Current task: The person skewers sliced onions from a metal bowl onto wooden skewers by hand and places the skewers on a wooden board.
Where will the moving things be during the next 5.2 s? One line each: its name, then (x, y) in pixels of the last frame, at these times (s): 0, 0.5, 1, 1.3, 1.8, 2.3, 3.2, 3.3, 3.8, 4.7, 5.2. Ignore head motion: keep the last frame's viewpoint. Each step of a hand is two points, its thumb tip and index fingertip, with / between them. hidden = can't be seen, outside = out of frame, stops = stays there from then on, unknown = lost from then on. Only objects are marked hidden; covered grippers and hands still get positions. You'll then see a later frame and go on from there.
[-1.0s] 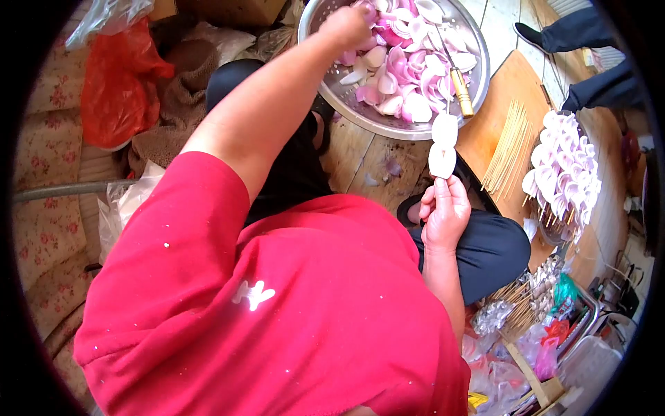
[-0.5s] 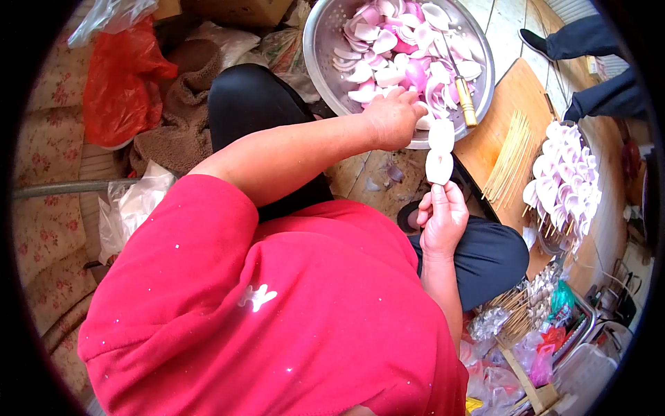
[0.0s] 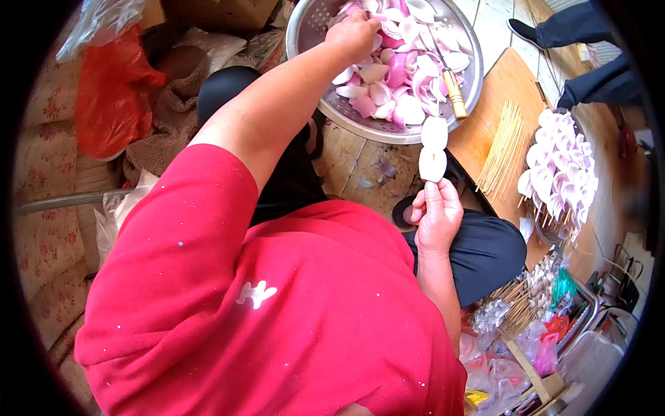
wooden skewer with onion slices: (434, 136) (424, 134) (402, 145) (400, 146) (402, 147) (404, 148) (423, 141) (423, 142) (418, 143) (402, 147) (399, 149)
pale onion slice: hidden hidden (380, 50) (378, 49) (389, 57) (399, 71) (423, 113) (423, 114) (416, 116) (400, 113) (399, 116)
pale onion slice: hidden hidden hidden hidden hidden hidden hidden hidden hidden (381, 44) (389, 58)
left hand: (371, 36)/(376, 24) (374, 43)/(372, 31) (379, 52)/(379, 48) (374, 49)/(377, 45) (385, 60)/(387, 49) (396, 74)/(395, 61) (354, 42)/(360, 36) (346, 59)/(352, 53) (346, 68)/(346, 61) (377, 49)/(375, 35) (389, 60)/(390, 46)
right hand: (431, 183)/(425, 179) (424, 184)/(418, 181) (409, 197)/(404, 195) (409, 197)/(403, 196) (410, 197)/(404, 196) (411, 196)/(405, 195) (426, 188)/(418, 184) (426, 188)/(418, 184) (422, 190)/(415, 188) (411, 198)/(405, 195) (406, 198)/(402, 197)

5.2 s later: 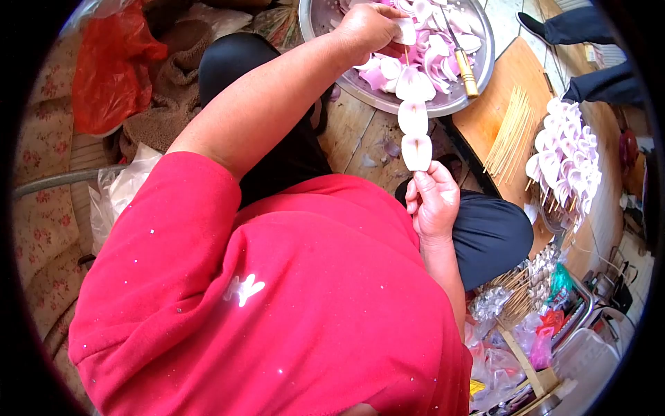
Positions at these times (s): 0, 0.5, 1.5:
wooden skewer with onion slices: (414, 120) (413, 119) (570, 169)
pale onion slice: (415, 86) (416, 88) (578, 152)
pale onion slice: (404, 31) (412, 45) (585, 135)
left hand: (404, 33)/(405, 20) (409, 47)/(407, 40) (380, 36)/(381, 18)
right hand: (420, 170)/(415, 168) (418, 169)/(414, 166) (558, 207)/(552, 201)

